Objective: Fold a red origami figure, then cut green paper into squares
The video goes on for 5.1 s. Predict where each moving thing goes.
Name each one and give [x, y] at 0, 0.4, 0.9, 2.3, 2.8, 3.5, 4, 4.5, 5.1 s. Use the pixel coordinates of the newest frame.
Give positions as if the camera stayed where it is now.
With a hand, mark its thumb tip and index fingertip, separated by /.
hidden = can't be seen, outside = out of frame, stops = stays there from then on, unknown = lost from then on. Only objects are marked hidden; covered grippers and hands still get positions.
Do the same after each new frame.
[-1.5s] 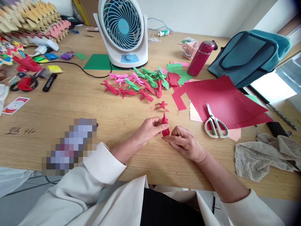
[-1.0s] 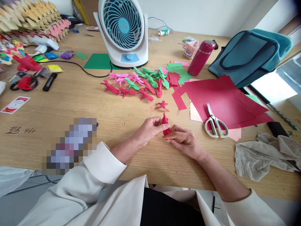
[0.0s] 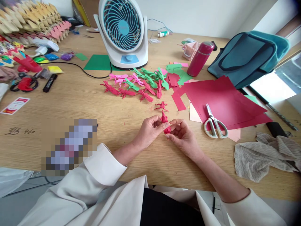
right hand: [167, 135]/[171, 125] [167, 135]/[170, 124] [167, 135]/[170, 124] [173, 128]/[174, 127] [174, 126]/[176, 126] [175, 127]/[176, 126] [174, 131]/[174, 129] [176, 130]/[176, 130] [176, 128]/[179, 123]

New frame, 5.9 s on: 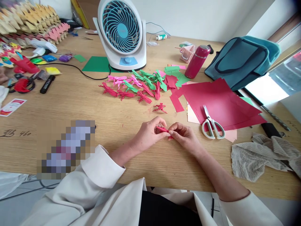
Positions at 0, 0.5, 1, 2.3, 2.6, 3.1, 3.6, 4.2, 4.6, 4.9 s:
right hand: [169, 132]/[170, 134] [168, 131]/[171, 134] [167, 132]/[167, 134] [172, 127]/[173, 129] [173, 127]/[175, 130] [172, 126]/[175, 131] [170, 130]/[172, 129] [170, 129]/[171, 133] [170, 128]/[171, 131] [173, 127]/[175, 129]

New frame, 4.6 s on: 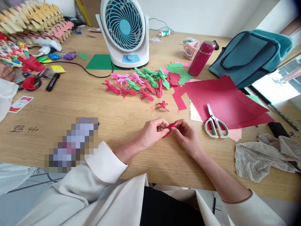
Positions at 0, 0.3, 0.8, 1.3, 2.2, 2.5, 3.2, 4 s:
red origami figure: [170, 127] [170, 128] [170, 129] [171, 134] stops
left hand: [169, 131]/[168, 130] [170, 131]/[168, 131] [167, 132]/[168, 133] [168, 134]/[168, 138] [163, 141]/[169, 139] [163, 141]/[169, 138] [162, 141]/[168, 140] [163, 141]/[167, 139]
right hand: [172, 126]/[173, 129] [174, 125]/[177, 127] [174, 128]/[176, 128] [175, 135]/[175, 137] [174, 134]/[177, 136] [172, 133]/[180, 134] [175, 134]/[175, 137] [173, 136]/[173, 139]

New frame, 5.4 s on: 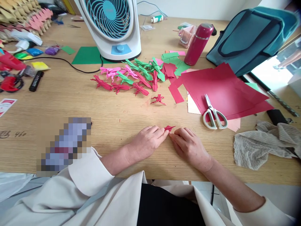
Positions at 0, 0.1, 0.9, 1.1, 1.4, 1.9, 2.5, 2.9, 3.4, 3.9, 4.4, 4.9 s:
red origami figure: [168, 129] [168, 129] [166, 134] [168, 134] [170, 134] [173, 135] stops
left hand: [160, 138]/[168, 131] [160, 138]/[168, 132] [161, 138]/[166, 138] [162, 139]/[167, 137] [164, 140]/[170, 137] [167, 142]/[172, 138] [168, 129]/[169, 128] [169, 131]/[165, 131] [171, 132]/[169, 133] [171, 131]/[168, 135] [171, 134]/[169, 137] [166, 140]/[170, 138]
right hand: [174, 139]/[170, 140] [174, 139]/[171, 140] [180, 138]/[174, 134] [177, 137]/[171, 135] [177, 138]/[169, 135] [180, 142]/[171, 138] [181, 144]/[171, 139] stops

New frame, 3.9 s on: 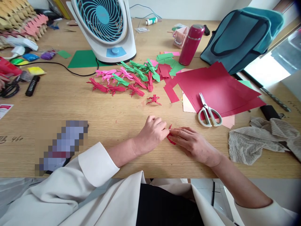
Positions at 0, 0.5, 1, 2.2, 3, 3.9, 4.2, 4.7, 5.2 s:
red origami figure: [170, 136] [170, 136] [169, 135] [167, 133] [172, 130] [162, 119] [165, 121] [163, 122] [163, 123]
left hand: [167, 130]/[164, 134] [166, 133]/[165, 136] [162, 139]/[166, 137] [158, 142]/[164, 136] [164, 131]/[166, 132] [162, 119]/[159, 123] [157, 114]/[159, 119] [158, 120]/[159, 120] [160, 123]/[160, 122]
right hand: [177, 143]/[167, 139] [177, 143]/[167, 138] [176, 143]/[167, 138] [172, 143]/[166, 138] [173, 135]/[171, 134] [163, 121]/[164, 123] [165, 120]/[165, 121] [164, 122]/[165, 120] [164, 123]/[167, 121]

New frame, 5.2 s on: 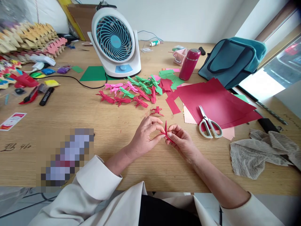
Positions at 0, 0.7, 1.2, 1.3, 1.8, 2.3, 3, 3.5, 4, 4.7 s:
red origami figure: [166, 134] [165, 132] [166, 131] [166, 131] [167, 133] [171, 132] [168, 136] [165, 132] [161, 131] [161, 130]
left hand: [164, 134]/[164, 133] [161, 133]/[162, 134] [164, 134]/[163, 134] [164, 133]/[164, 134] [164, 134]/[166, 135] [164, 135]/[167, 134] [167, 136]/[164, 128] [168, 133]/[161, 127] [165, 132]/[162, 133] [162, 131]/[161, 133]
right hand: [168, 134]/[170, 131] [166, 134]/[169, 134] [167, 132]/[170, 133] [167, 131]/[171, 133] [167, 133]/[168, 130] [170, 134]/[173, 126] [168, 141]/[169, 135] [166, 137]/[172, 129] [165, 134]/[170, 128] [163, 135]/[165, 132]

